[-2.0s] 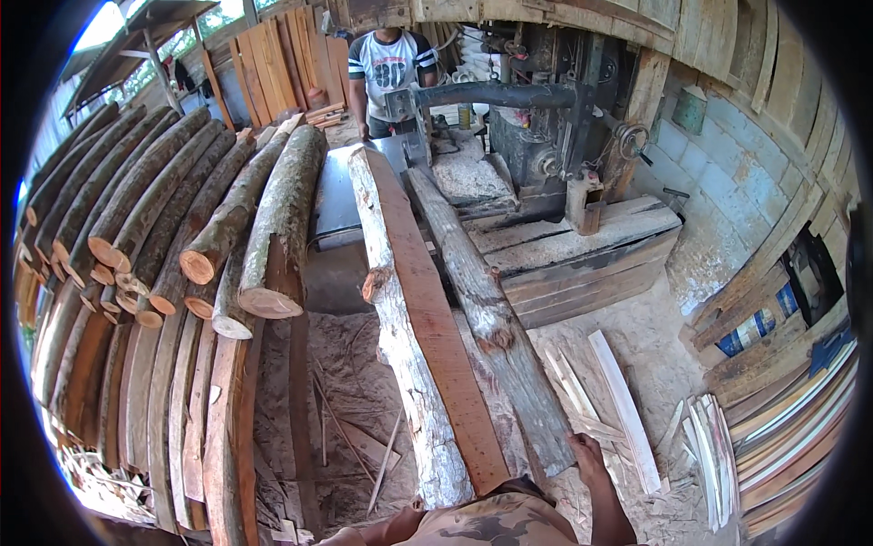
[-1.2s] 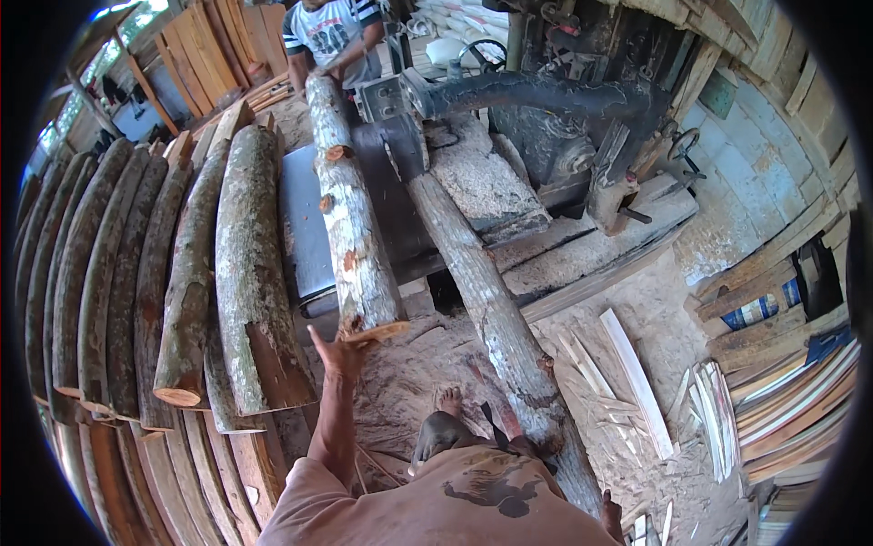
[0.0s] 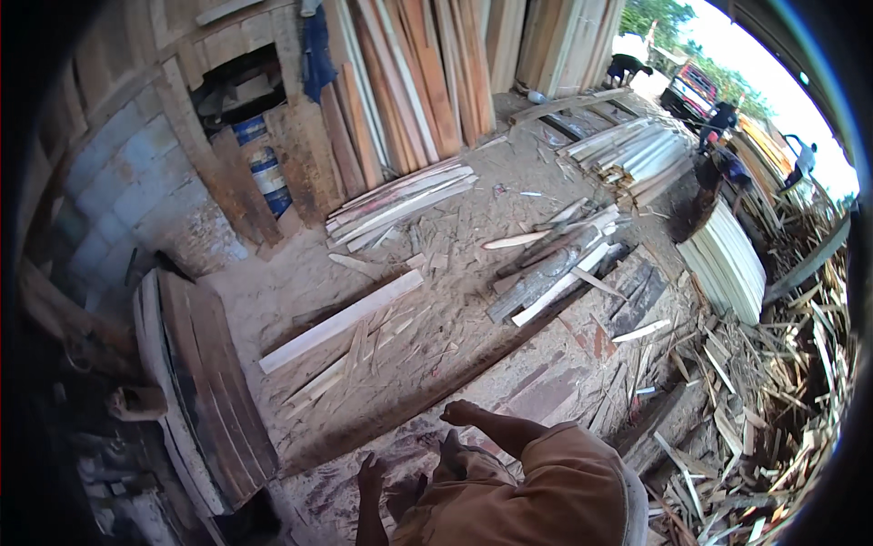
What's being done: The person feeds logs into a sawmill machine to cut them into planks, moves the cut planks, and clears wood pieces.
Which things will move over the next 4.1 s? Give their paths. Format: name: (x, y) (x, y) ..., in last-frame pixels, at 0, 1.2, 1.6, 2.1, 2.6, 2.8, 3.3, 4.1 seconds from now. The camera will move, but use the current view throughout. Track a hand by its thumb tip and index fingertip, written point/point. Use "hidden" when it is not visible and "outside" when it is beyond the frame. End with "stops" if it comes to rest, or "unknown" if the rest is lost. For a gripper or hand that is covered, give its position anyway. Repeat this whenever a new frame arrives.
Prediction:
left hand: (383, 465)/(374, 457) outside outside outside outside outside outside outside
right hand: (443, 419)/(449, 415) (294, 497)/(297, 495) (261, 512)/(265, 509) (216, 540)/(232, 539) outside outside outside (350, 539)/(364, 543)

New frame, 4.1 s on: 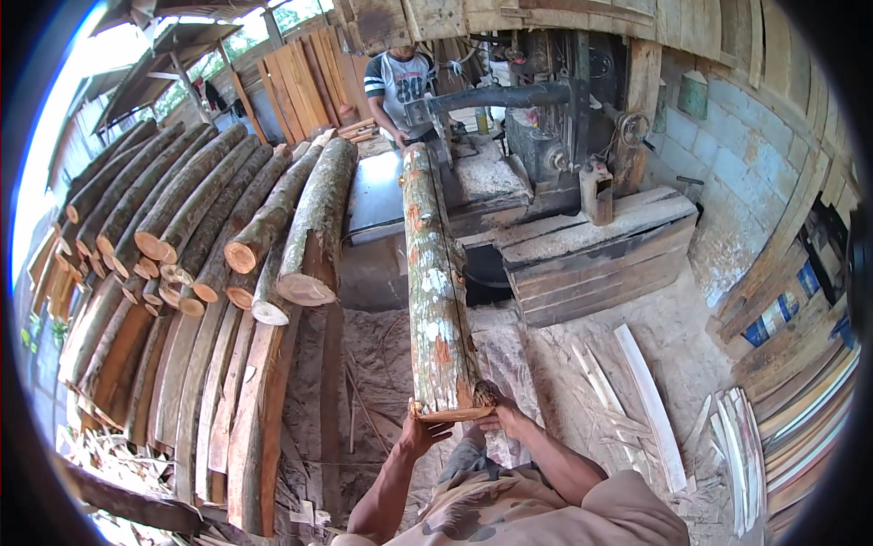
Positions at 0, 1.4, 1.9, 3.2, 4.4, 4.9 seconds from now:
thick lichen-spotted log: (434, 273) (388, 131) (388, 131) (388, 131) (429, 147) (439, 170)
knotty white bark slab: hidden (531, 295) (493, 314) (340, 219) stops
left hand: (411, 401)/(443, 407) (517, 275)/(525, 280) (484, 299)/(489, 304) (372, 385)/(375, 390) (419, 214)/(438, 233) (430, 251)/(448, 264)
right hand: (492, 388)/(478, 399) (654, 482)/(658, 498) (653, 452)/(660, 443) (480, 204)/(474, 214) (469, 112)/(473, 105) (472, 231)/(475, 247)

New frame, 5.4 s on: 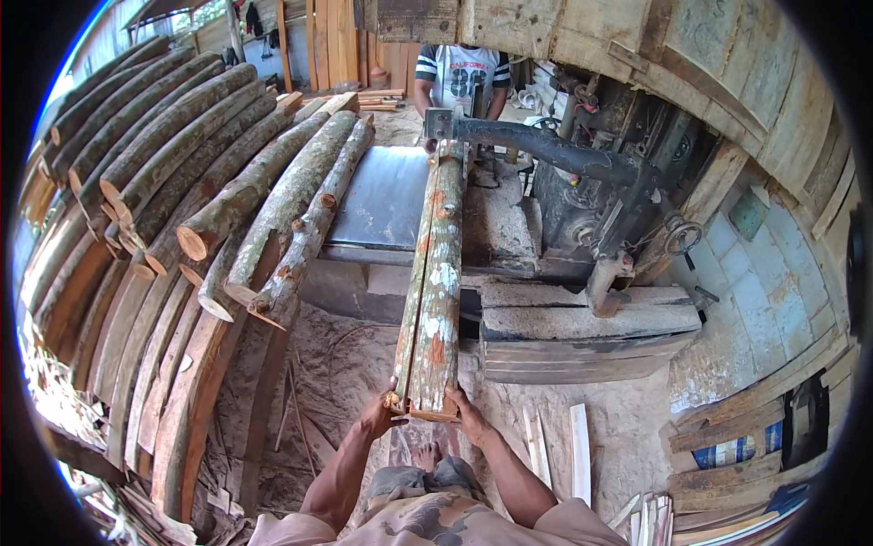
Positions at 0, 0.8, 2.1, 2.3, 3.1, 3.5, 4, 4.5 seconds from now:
thick lichen-spotted log: (439, 273) (427, 369) (377, 350) (346, 281) (340, 218) stops
left hand: (390, 380)/(408, 392) (385, 472)/(402, 472) (351, 394)/(362, 383) (297, 400)/(315, 391) (351, 485)/(350, 486) (332, 464)/(331, 464) (378, 430)/(376, 433) (408, 305)/(407, 314)
right hand: (452, 390)/(451, 382) (438, 526)/(439, 497) (396, 516)/(400, 489) (338, 405)/(354, 390) (448, 441)/(460, 435) (508, 511)/(513, 512) (480, 443)/(486, 442) (474, 331)/(473, 333)

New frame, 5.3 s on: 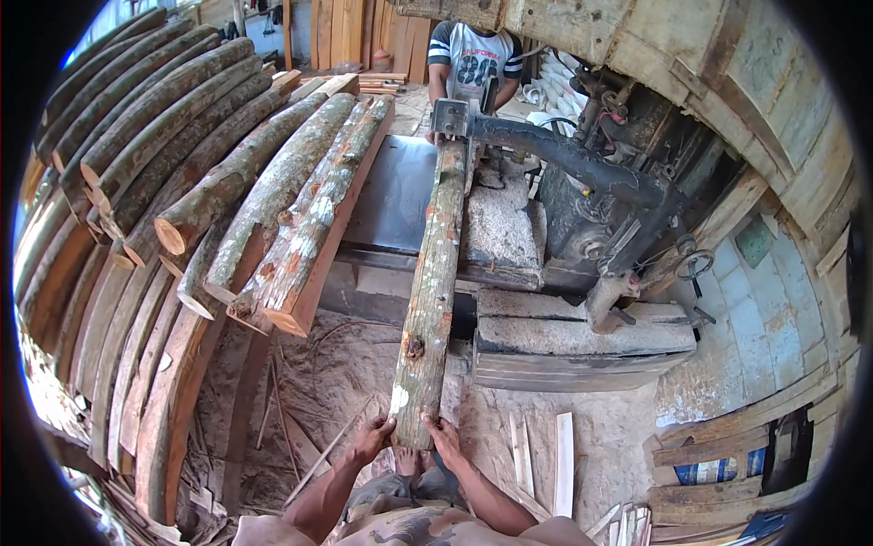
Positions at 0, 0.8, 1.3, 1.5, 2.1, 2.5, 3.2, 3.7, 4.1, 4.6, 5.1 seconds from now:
thin bark-faced board: (434, 287) (379, 515) (393, 272) (441, 147) (441, 147) (441, 147) (441, 147) (441, 147) (431, 171) (415, 227) (388, 367)
left hand: (392, 421)/(399, 421) (369, 545)/outside (338, 503)/(347, 513) (338, 510)/(347, 515) (379, 515)/(380, 509) (399, 536)/(406, 527) (334, 421)/(336, 424) (392, 346)/(389, 350) (416, 270)/(413, 273) (411, 348)/(410, 336) (398, 446)/(396, 427)
right hand: (426, 418)/(425, 419) outside/(407, 539) (386, 366)/(417, 362) (354, 383)/(392, 382) outside outside (458, 424)/(455, 431) (451, 292)/(450, 298) (427, 280)/(431, 282) (410, 368)/(416, 356) (393, 466)/(399, 446)

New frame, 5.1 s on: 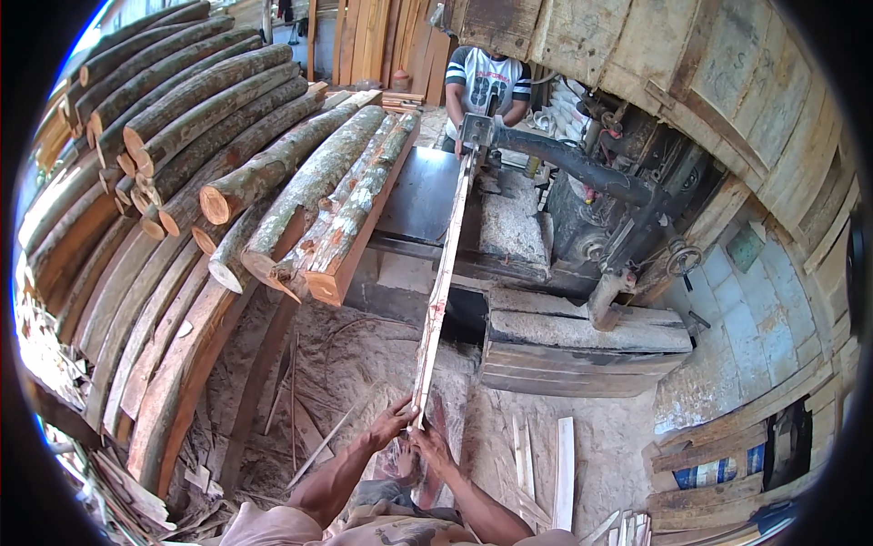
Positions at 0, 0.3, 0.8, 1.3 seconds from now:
thin bark-faced board: (441, 287) (428, 392) outside hidden
pinkish sawn plank: hidden hidden (518, 494) outside
left hand: (418, 410)/(415, 396) (409, 461)/(404, 442) outside outside
right hand: (413, 429)/(417, 414) (403, 479)/(410, 459) outside unknown

